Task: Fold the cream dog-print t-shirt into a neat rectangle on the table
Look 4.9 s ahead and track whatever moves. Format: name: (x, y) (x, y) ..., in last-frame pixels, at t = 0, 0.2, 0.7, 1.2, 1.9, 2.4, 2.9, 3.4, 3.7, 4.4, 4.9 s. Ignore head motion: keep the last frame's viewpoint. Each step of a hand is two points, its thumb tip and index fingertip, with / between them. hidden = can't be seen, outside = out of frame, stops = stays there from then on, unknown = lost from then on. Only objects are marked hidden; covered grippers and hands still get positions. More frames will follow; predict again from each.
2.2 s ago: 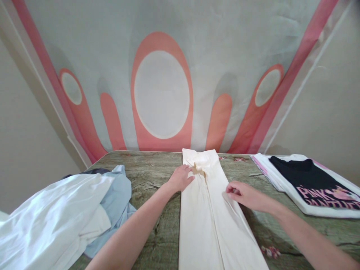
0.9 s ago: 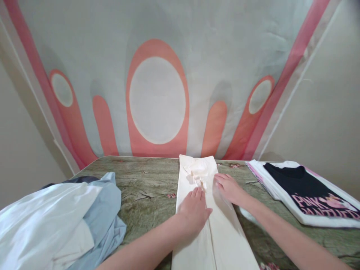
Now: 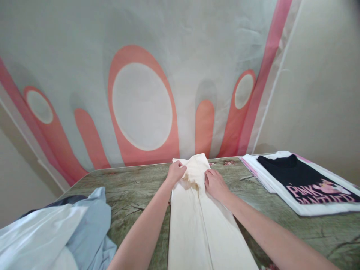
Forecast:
cream t-shirt: (201, 214) (200, 216) (200, 211) (201, 209) (201, 210) (202, 207) (202, 207) (201, 208) (201, 210) (200, 213) (199, 216)
left hand: (183, 168)/(183, 169) (180, 168)/(180, 164) (189, 167)/(183, 162) (189, 176)/(183, 165) (170, 169)/(169, 167) (174, 169)/(172, 168) (177, 166)/(174, 159) (173, 161)/(174, 160) (178, 169)/(178, 163) (180, 183)/(178, 171) (185, 188)/(183, 177)
right hand: (207, 178)/(204, 176) (206, 179)/(204, 176) (209, 172)/(206, 170) (207, 163)/(204, 162) (182, 166)/(178, 167) (180, 169)/(177, 168) (184, 168)/(181, 165) (184, 168)/(181, 166) (184, 168)/(181, 166) (184, 169)/(181, 166) (195, 158)/(195, 155)

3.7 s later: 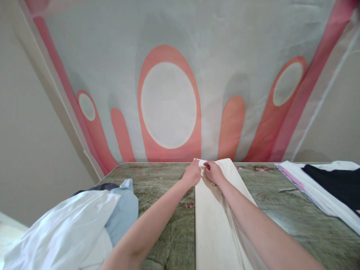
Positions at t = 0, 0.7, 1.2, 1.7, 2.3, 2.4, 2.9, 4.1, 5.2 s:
cream t-shirt: (226, 215) (226, 218) (225, 222) (228, 221) (230, 226) (231, 228) (232, 231) (233, 233) (233, 234)
left hand: (201, 168)/(201, 161) (204, 183)/(201, 170) (210, 189)/(207, 177) (199, 175)/(200, 171) (207, 165)/(205, 164) (206, 164)/(205, 162) (203, 170)/(200, 162) (224, 190)/(223, 184) (225, 191)/(225, 189)
right hand: (207, 168)/(203, 165) (208, 168)/(203, 165) (221, 158)/(221, 155) (227, 173)/(223, 171) (232, 184)/(224, 180) (231, 185)/(223, 180) (227, 187)/(220, 184) (228, 192)/(226, 187) (230, 183)/(229, 184)

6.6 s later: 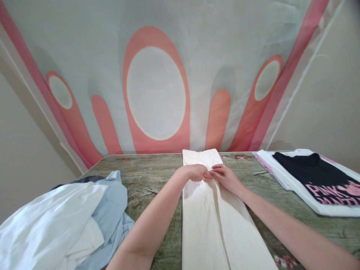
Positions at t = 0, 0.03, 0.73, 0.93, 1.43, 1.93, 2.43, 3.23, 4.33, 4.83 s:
left hand: (201, 178)/(208, 183) (200, 178)/(207, 183) (197, 162)/(193, 165) (195, 162)/(189, 156) (194, 154)/(196, 153) (207, 174)/(206, 169) (205, 178)/(203, 180) (200, 176)/(200, 176) (206, 179)/(205, 181) (206, 178)/(204, 178)
right hand: (212, 172)/(209, 174) (212, 173)/(209, 174) (213, 181)/(207, 176) (214, 181)/(207, 174) (214, 181)/(205, 174) (213, 181)/(207, 175) (214, 179)/(211, 178) (215, 178)/(212, 176) (212, 185)/(210, 175) (213, 180)/(210, 175)

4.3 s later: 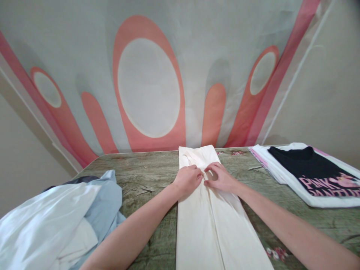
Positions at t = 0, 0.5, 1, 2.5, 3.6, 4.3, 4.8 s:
cream t-shirt: (209, 209) (209, 209) (209, 206) (210, 204) (209, 198) stops
left hand: (201, 176)/(200, 177) (202, 175)/(200, 175) (200, 173)/(201, 174) (202, 166)/(205, 167) unknown
right hand: (207, 181)/(206, 172) (209, 177)/(206, 172) (207, 172)/(204, 168) (211, 158)/(213, 159) (217, 159)/(219, 158) (204, 159)/(205, 157) (219, 158)/(220, 160)

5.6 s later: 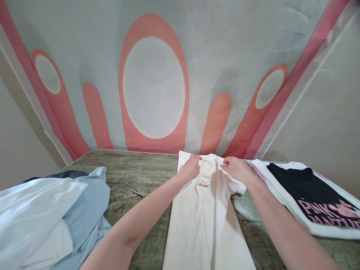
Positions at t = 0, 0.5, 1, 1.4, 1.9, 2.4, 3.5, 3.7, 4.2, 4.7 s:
left hand: (198, 167)/(202, 161) (208, 188)/(207, 188) (206, 185)/(207, 184) (201, 181)/(205, 175) (205, 187)/(206, 182) (205, 189)/(207, 189) (205, 182)/(209, 183) (205, 184)/(209, 184) (206, 185)/(209, 186) (208, 188)/(211, 182)
right hand: (223, 165)/(225, 165) (214, 165)/(214, 166) (215, 162)/(213, 159) (216, 165)/(214, 160) (206, 167)/(203, 168) (209, 167)/(206, 167) (214, 170)/(210, 165) (215, 166)/(213, 163) (217, 162)/(217, 164) (218, 163)/(217, 163)

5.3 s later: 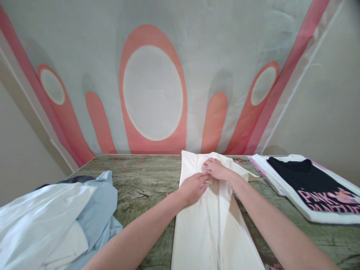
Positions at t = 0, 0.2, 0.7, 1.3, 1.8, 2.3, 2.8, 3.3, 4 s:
left hand: (207, 184)/(210, 179) (203, 181)/(203, 173) (205, 188)/(203, 174) (200, 182)/(195, 169) (198, 178)/(193, 169) (197, 175)/(192, 164) (199, 183)/(189, 171) (185, 202)/(180, 176) (184, 196)/(184, 197)
right hand: (206, 170)/(204, 165) (207, 172)/(204, 165) (208, 169)/(204, 163) (199, 169)/(199, 161) (203, 166)/(204, 158) (207, 165)/(209, 164) (212, 170)/(212, 167) (208, 187)/(203, 184) (207, 182)/(207, 186)

